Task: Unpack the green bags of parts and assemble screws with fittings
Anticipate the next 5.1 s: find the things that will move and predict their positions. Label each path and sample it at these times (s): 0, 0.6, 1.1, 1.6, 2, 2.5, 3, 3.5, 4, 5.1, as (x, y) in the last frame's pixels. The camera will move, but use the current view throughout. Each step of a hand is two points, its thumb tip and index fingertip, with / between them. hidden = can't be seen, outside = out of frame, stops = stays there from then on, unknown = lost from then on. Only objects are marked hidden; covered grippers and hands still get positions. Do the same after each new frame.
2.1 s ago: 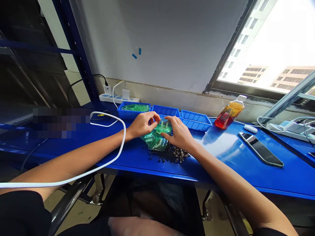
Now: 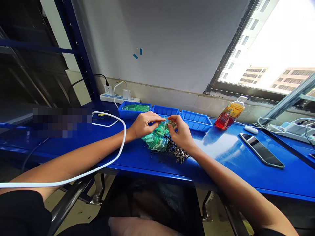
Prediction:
small green plastic bag: (165, 125) (166, 125) (166, 125) (164, 127) (164, 128) (164, 128) (163, 127) (163, 129) stops
left hand: (159, 122)/(165, 122) (161, 124)/(166, 123) (159, 123)/(165, 123) (161, 124)/(167, 126) (162, 125)/(167, 127) (162, 125)/(167, 128) (162, 123)/(166, 123) (160, 125)/(163, 128) stops
right hand: (169, 126)/(167, 120) (169, 126)/(167, 121) (167, 125)/(165, 122) (167, 125)/(165, 128) (166, 126)/(165, 129) (166, 126)/(165, 129) (166, 125)/(164, 127) (166, 126)/(164, 128) stops

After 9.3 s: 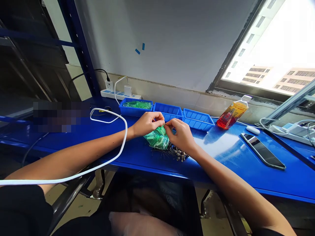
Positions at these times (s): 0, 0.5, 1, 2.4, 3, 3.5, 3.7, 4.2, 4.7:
left hand: (165, 122)/(162, 126) (163, 120)/(161, 122) (160, 118)/(159, 119) (159, 121)/(163, 123) (159, 124)/(164, 126) (161, 126)/(165, 128) (160, 126)/(165, 129) (157, 126)/(161, 129) (158, 126)/(163, 126)

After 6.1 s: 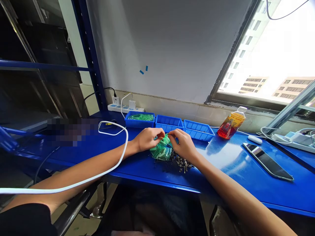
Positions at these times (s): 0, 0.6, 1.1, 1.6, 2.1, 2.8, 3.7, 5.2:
left hand: (160, 139)/(163, 139) (160, 138)/(164, 140) (160, 138)/(163, 139) (161, 137)/(164, 138) (161, 138)/(164, 139) (160, 138)/(165, 139) (162, 139)/(165, 141) (77, 162)/(88, 167)

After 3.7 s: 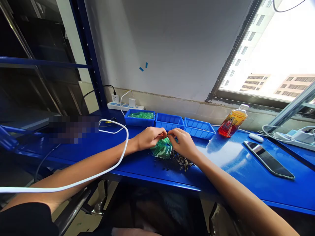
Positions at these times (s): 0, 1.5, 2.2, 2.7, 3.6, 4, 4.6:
small green plastic bag: (165, 140) (165, 139) (163, 123) (164, 130) (164, 129) (163, 129) (143, 112)
left hand: (163, 137)/(165, 139) (77, 160)/(89, 165) (161, 117)/(163, 119) (164, 124)/(165, 124) (163, 123)/(164, 124) (164, 125)/(164, 125) (140, 110)/(140, 111)
right hand: (169, 135)/(166, 137) (167, 136)/(164, 138) (165, 121)/(163, 123) (167, 125)/(164, 127) (167, 125)/(166, 126) (167, 125)/(165, 127) (164, 128)/(161, 127)

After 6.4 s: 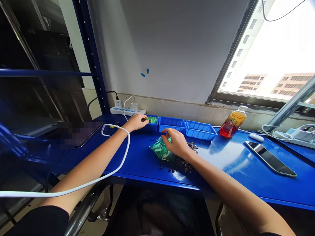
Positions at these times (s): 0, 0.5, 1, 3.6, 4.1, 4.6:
small green plastic bag: (147, 119) (154, 122) hidden hidden hidden hidden
left hand: (148, 121)/(146, 124) (149, 124)/(151, 125) (153, 125)/(151, 128) (138, 121)/(142, 114) (140, 117)/(138, 112) (138, 115)/(138, 111)

